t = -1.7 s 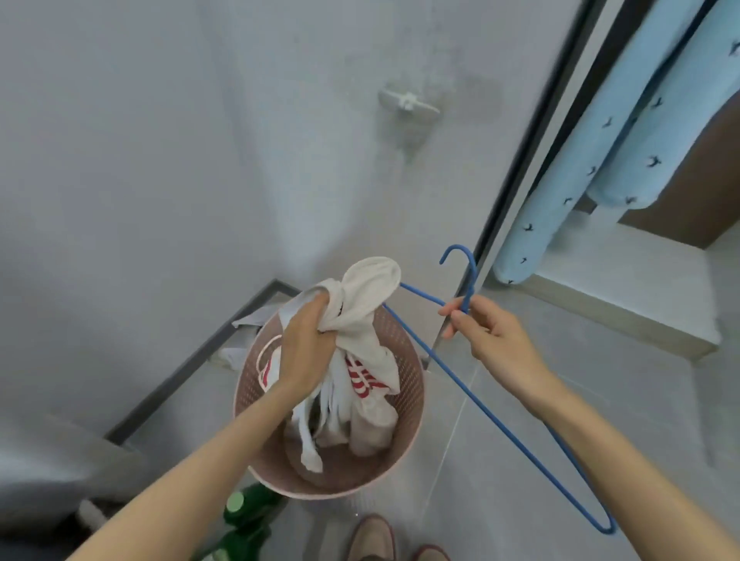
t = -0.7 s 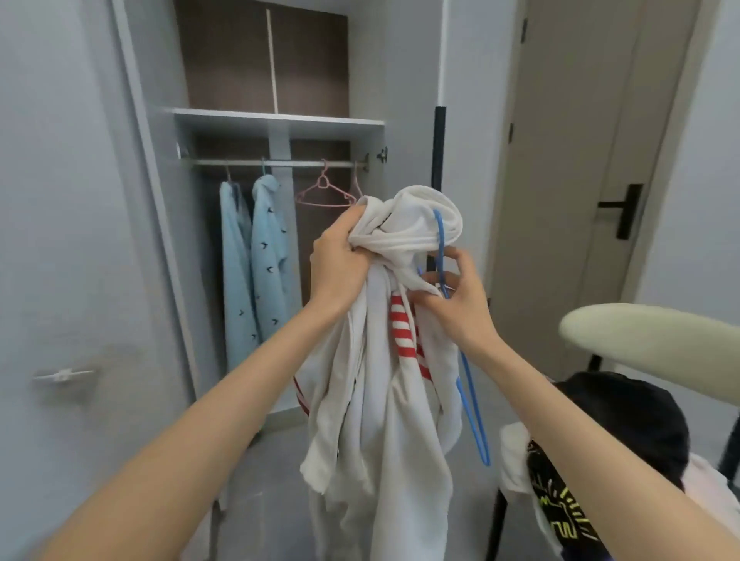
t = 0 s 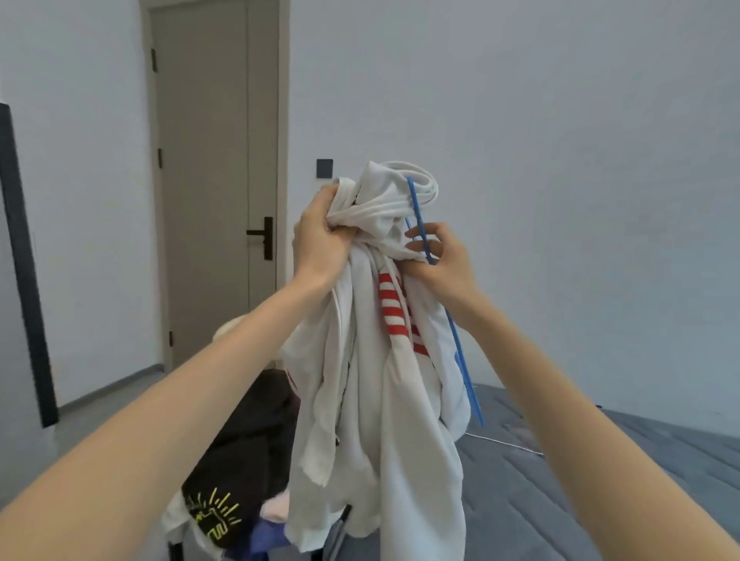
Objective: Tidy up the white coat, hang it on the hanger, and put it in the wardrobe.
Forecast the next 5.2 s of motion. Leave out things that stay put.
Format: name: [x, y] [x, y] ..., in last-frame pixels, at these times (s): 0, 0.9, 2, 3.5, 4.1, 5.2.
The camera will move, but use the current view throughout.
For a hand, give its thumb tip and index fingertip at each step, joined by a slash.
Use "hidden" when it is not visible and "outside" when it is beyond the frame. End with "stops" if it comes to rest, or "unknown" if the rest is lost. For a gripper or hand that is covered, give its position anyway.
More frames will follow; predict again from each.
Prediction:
white hooded coat with red stripes: [376, 364] outside outside outside [458, 559] outside
blue wire hanger: [445, 307] outside outside outside stops
left hand: [357, 218]/[358, 202] [440, 471]/[445, 455] [485, 524]/[489, 504] [414, 532]/[403, 489] outside outside
right hand: [400, 262]/[409, 237] [506, 496]/[506, 486] outside outside/[502, 533] outside outside

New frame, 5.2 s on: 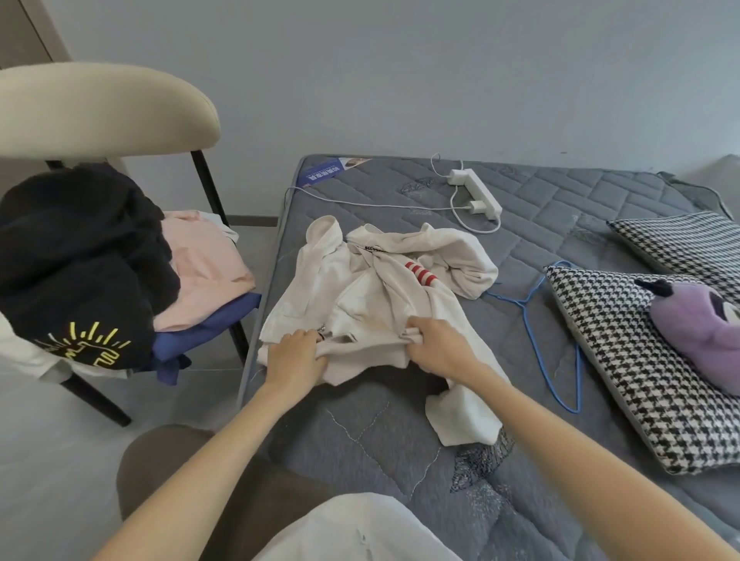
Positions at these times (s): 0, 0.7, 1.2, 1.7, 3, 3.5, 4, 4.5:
white hooded coat with red stripes: [376, 312] [380, 357] [380, 357] [383, 359] [373, 334] [352, 290] [335, 264] [351, 313]
left hand: [321, 351]/[318, 343] [295, 375]/[284, 396] [308, 372]/[311, 367] [329, 368]/[328, 380] [180, 200]/[168, 201] [110, 151]/[104, 150] [75, 178]/[32, 177] [254, 258]/[241, 249]
right hand: [413, 346]/[411, 344] [369, 371]/[379, 362] [309, 309]/[324, 324] [384, 307]/[394, 300] [321, 307]/[291, 277] [275, 240]/[275, 245] [235, 213]/[237, 198] [340, 267]/[338, 260]

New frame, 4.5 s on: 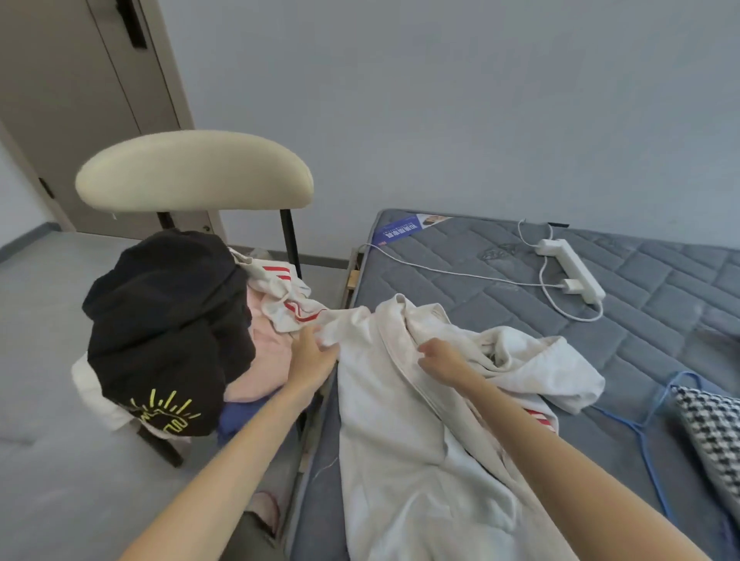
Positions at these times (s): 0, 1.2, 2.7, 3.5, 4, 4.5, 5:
white hooded coat with red stripes: [434, 422] [441, 474] [436, 472] [447, 472] [448, 479] [459, 495] [454, 482]
left hand: [337, 347]/[323, 331] [315, 461]/[325, 462] [452, 518]/[439, 511] [455, 498]/[430, 484] [411, 460]/[419, 489] outside [428, 481]/[415, 498]
right hand: [423, 360]/[419, 349] [452, 449]/[451, 466] [584, 518]/[574, 504] [649, 485]/[642, 462] [553, 532]/[560, 499] outside/[615, 555] [532, 455]/[515, 436]

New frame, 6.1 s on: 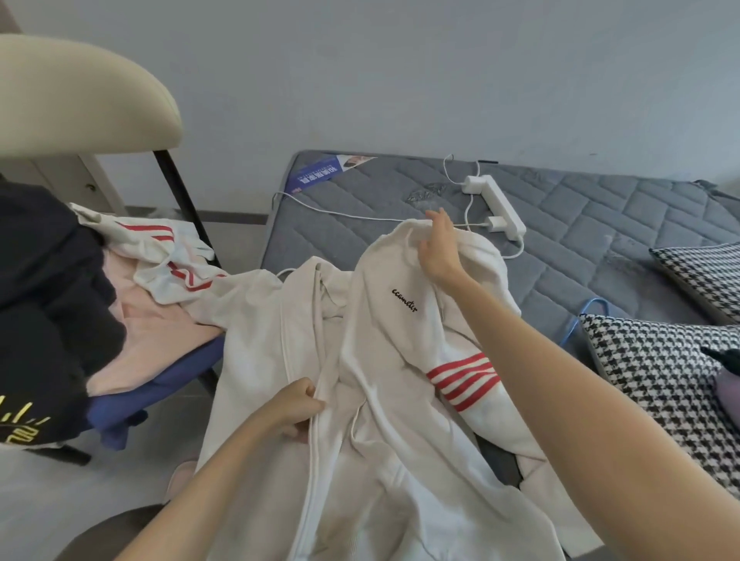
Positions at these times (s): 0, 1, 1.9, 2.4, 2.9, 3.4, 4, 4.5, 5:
white hooded coat with red stripes: [364, 387] [371, 419] [376, 422] [381, 409] [379, 390] [379, 390] [376, 394] [368, 390] [379, 373]
blue wire hanger: [580, 330] [580, 330] [580, 330] [580, 330] [563, 367] [553, 308] [467, 307] [471, 323] [383, 354]
left hand: [322, 407]/[315, 399] [358, 447]/[350, 449] [342, 467]/[338, 442] [399, 367]/[399, 339] [460, 431]/[457, 375] [456, 423]/[454, 377] [320, 330]/[300, 317] [325, 323]/[301, 317] [349, 312]/[360, 291]
right hand: [428, 244]/[427, 219] [526, 377]/[537, 341] [426, 449]/[423, 445] [538, 355]/[536, 339] [542, 366]/[538, 355] [584, 271]/[572, 268] [468, 244]/[465, 254] [462, 266]/[461, 274] [373, 299]/[374, 303]

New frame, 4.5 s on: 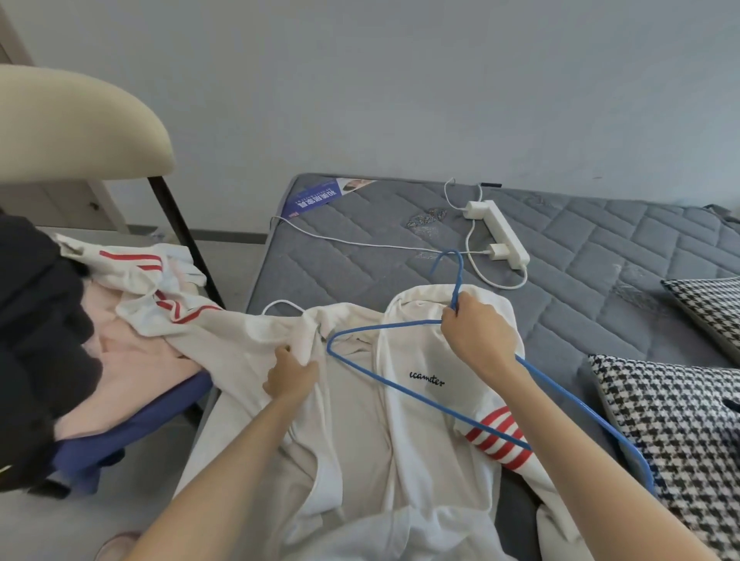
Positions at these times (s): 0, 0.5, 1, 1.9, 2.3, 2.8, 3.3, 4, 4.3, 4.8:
white hooded coat with red stripes: [358, 434] [366, 424] [361, 422] [375, 430] [365, 432] [370, 453] [357, 475] [327, 472] [328, 467] [304, 531]
blue wire hanger: [468, 364] [373, 396] [347, 381] [385, 353] [369, 361] stops
left hand: [314, 360]/[289, 353] [336, 355]/[348, 332] [296, 407]/[324, 350] [423, 377]/[413, 377] [339, 384]/[322, 348] [349, 406]/[365, 393] [269, 474]/[283, 456] outside outside/[231, 560] outside
right hand: [457, 306]/[457, 314] [364, 337]/[364, 343] [387, 350]/[385, 326] [475, 329]/[472, 337] [405, 391]/[416, 364] [395, 402]/[399, 381] [311, 535]/[292, 517] outside/[269, 554] outside/[270, 551] outside

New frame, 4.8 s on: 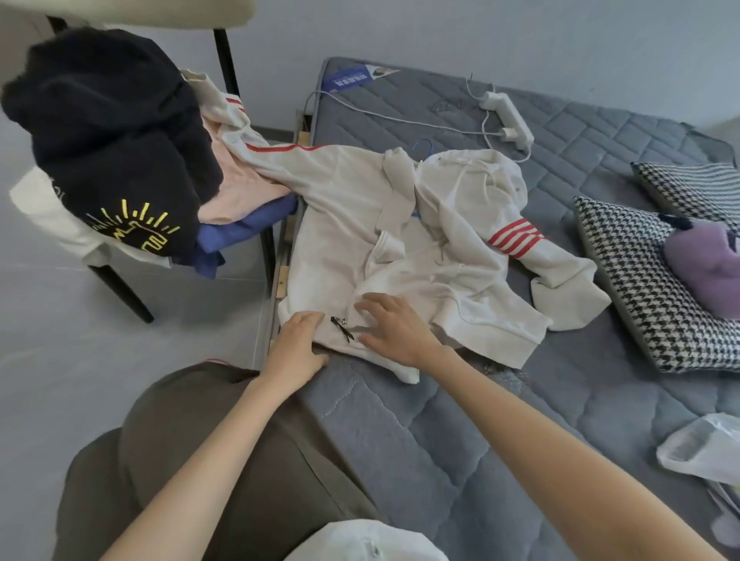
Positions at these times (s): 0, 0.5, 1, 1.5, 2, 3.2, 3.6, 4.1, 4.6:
white hooded coat with red stripes: [399, 254] [416, 272] [423, 279] [423, 282] [417, 280] [415, 283] stops
left hand: [328, 352]/[321, 308] [388, 379]/[388, 391] [407, 367]/[408, 370] [385, 357]/[384, 349] [392, 373]/[384, 358] [395, 377]/[386, 358] [397, 380]/[388, 366] [394, 386]/[379, 388] [395, 386]/[378, 392]
right hand: [361, 331]/[358, 305] [465, 331]/[449, 317] [464, 384]/[475, 389] [437, 392]/[428, 384] [415, 384]/[411, 380] [406, 389]/[403, 383] [405, 395]/[404, 381] [402, 398]/[402, 384] [395, 404]/[381, 407]

